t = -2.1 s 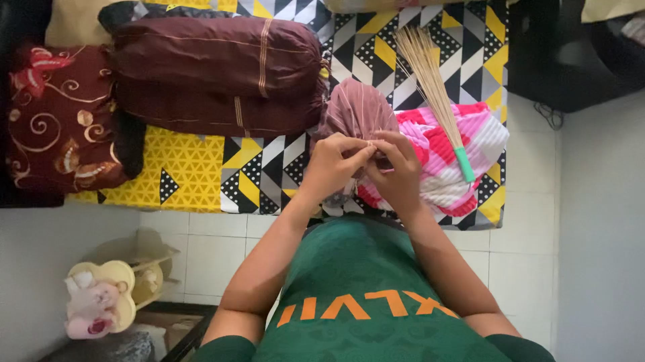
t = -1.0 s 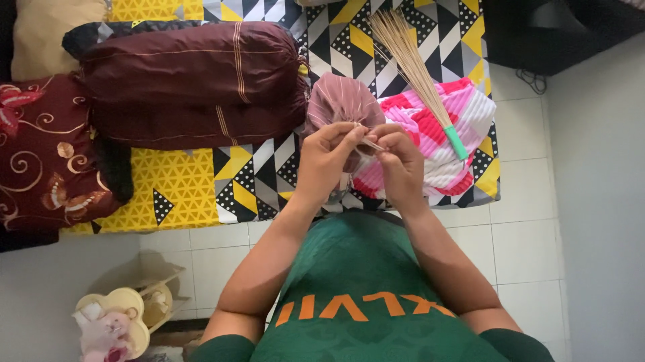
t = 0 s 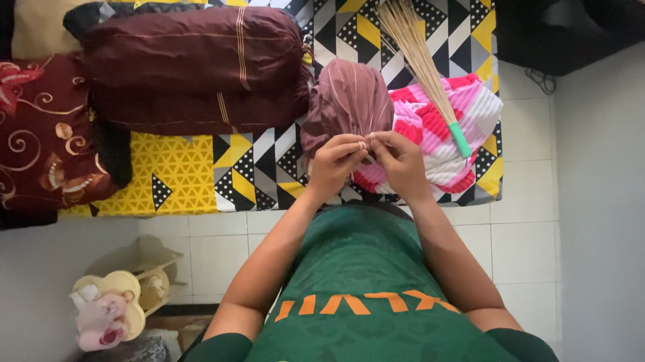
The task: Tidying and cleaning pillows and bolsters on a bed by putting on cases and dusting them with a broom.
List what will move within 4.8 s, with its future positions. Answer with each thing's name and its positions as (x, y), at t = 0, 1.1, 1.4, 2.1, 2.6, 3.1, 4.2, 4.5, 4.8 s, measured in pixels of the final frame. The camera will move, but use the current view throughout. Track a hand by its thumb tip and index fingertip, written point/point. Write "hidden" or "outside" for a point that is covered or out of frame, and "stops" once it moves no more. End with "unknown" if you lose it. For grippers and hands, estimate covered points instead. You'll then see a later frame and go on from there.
left hand: (364, 153)/(363, 146) (360, 157)/(363, 143) (349, 152)/(355, 141) (358, 155)/(361, 144) (360, 151)/(363, 142) (362, 156)/(363, 149) (359, 155)/(360, 154) (354, 152)/(356, 152) (344, 147)/(352, 146)
right hand: (373, 142)/(367, 139) (374, 153)/(371, 149) (374, 149)/(370, 146) (370, 149)/(367, 145) (371, 147)/(371, 142) (370, 148)/(376, 144) (366, 153)/(366, 150) (362, 156)/(364, 153) (376, 154)/(374, 155)

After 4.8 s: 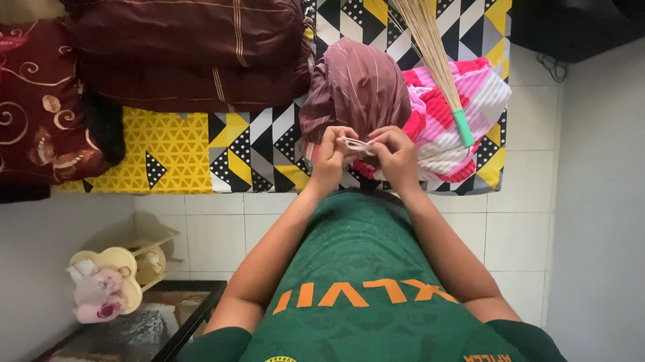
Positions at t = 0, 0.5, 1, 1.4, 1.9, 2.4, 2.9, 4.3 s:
bolster in mauve striped drawstring case: (355, 90) (355, 88) (380, 87) (446, 134) (437, 110) (258, 98) (241, 228) (309, 350)
left hand: (343, 136)/(351, 135) (357, 140)/(360, 141) (328, 125)/(320, 100) (323, 179)/(293, 147) (326, 167)/(324, 166) (251, 149)/(254, 157) (197, 295)/(205, 295) outside
right hand: (375, 145)/(374, 145) (371, 151)/(369, 127) (448, 78)/(465, 67) (611, 122)/(582, 84) (537, 80)/(544, 73) (347, 47)/(369, 22) (280, 190)/(262, 184) (349, 358)/(332, 317)

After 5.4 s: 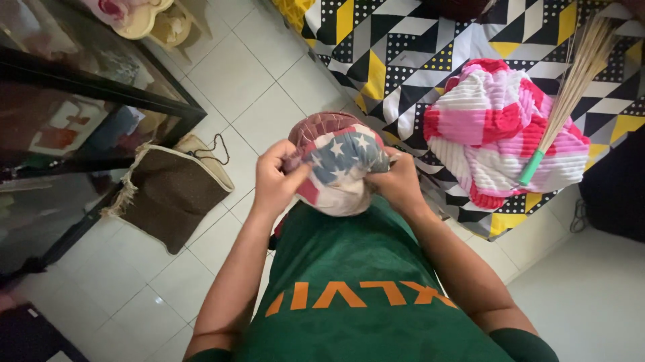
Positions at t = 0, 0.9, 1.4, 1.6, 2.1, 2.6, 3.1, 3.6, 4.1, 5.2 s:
bolster in mauve striped drawstring case: (336, 156) (329, 165) (329, 155) (334, 155) (331, 147) (328, 146) (318, 150) (388, 172) (405, 186) (390, 190)
left hand: (303, 165)/(295, 166) (326, 166)/(318, 168) (298, 140)/(293, 139) (320, 148)/(315, 145) (323, 125)/(314, 132) (278, 118)/(266, 129) (264, 118)/(259, 115) (363, 181)/(365, 182) (384, 178)/(379, 181) (412, 230)/(412, 227)
right hand: (365, 176)/(363, 159) (345, 212)/(335, 168) (347, 232)/(344, 167) (338, 175)/(350, 140) (348, 182)/(333, 137) (374, 158)/(378, 145) (369, 162)/(374, 150) (455, 157)/(441, 162) (501, 215)/(482, 204) outside

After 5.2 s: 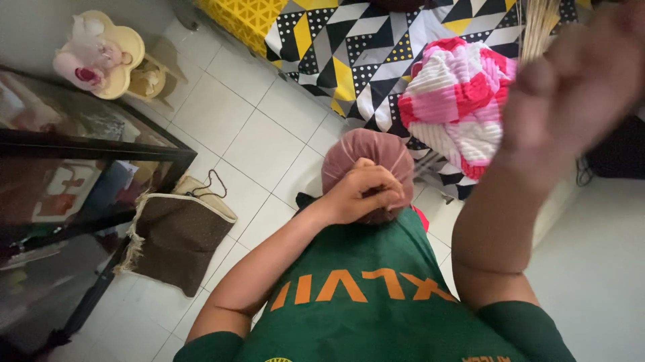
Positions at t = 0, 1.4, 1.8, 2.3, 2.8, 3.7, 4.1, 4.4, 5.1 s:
bolster in mauve striped drawstring case: (367, 166) (346, 173) (351, 173) (354, 180) (345, 160) outside outside outside outside
left hand: (397, 200)/(398, 198) (362, 168)/(367, 176) (365, 172)/(362, 175) (349, 161)/(342, 167) (371, 173)/(372, 182) outside outside outside outside
right hand: (611, 26)/(597, 38) (348, 145)/(355, 110) (354, 154)/(353, 131) (351, 152)/(359, 136) (358, 142)/(343, 144) (422, 46)/outside (436, 23)/outside outside outside

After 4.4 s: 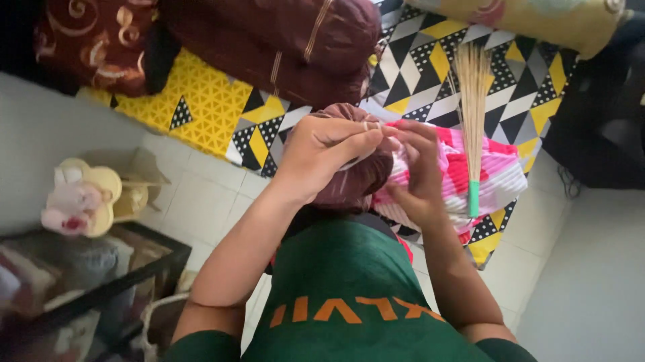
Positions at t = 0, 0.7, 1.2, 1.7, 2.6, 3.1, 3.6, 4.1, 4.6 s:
bolster in mauve striped drawstring case: (348, 169) (351, 129) (343, 118) (349, 115) (352, 110) (350, 110) (352, 103) (371, 125) (346, 184)
left hand: (372, 139)/(385, 145) (365, 75)/(360, 90) (366, 129)/(380, 131) (372, 144)/(386, 125) (379, 139)/(387, 125) (378, 138)/(382, 126) (376, 131)/(379, 132) (431, 180)/(460, 172) (382, 141)/(390, 140)
right hand: (374, 191)/(397, 142) (441, 124)/(431, 137) (405, 122)/(398, 110) (394, 124)/(396, 116) (386, 134)/(384, 129) (387, 133)/(389, 129) (409, 136)/(414, 121) (459, 104)/(457, 87) (380, 156)/(370, 155)

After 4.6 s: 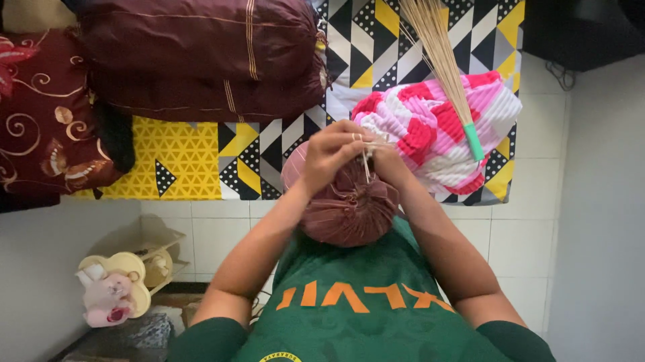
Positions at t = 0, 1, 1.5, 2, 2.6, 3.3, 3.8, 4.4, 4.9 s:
left hand: (361, 151)/(368, 146) (365, 166)/(377, 168) (351, 168)/(356, 174) (365, 176)/(366, 174) (375, 181)/(374, 171) (372, 171)/(370, 169) (367, 165)/(371, 165) (385, 192)/(397, 186) (385, 195)/(387, 194)
right hand: (365, 148)/(355, 150) (379, 189)/(388, 182) (384, 197)/(398, 207) (395, 171)/(389, 155) (382, 174)/(381, 167) (387, 174)/(402, 168) (400, 174)/(401, 171) (403, 165)/(407, 162) (436, 137)/(436, 111)

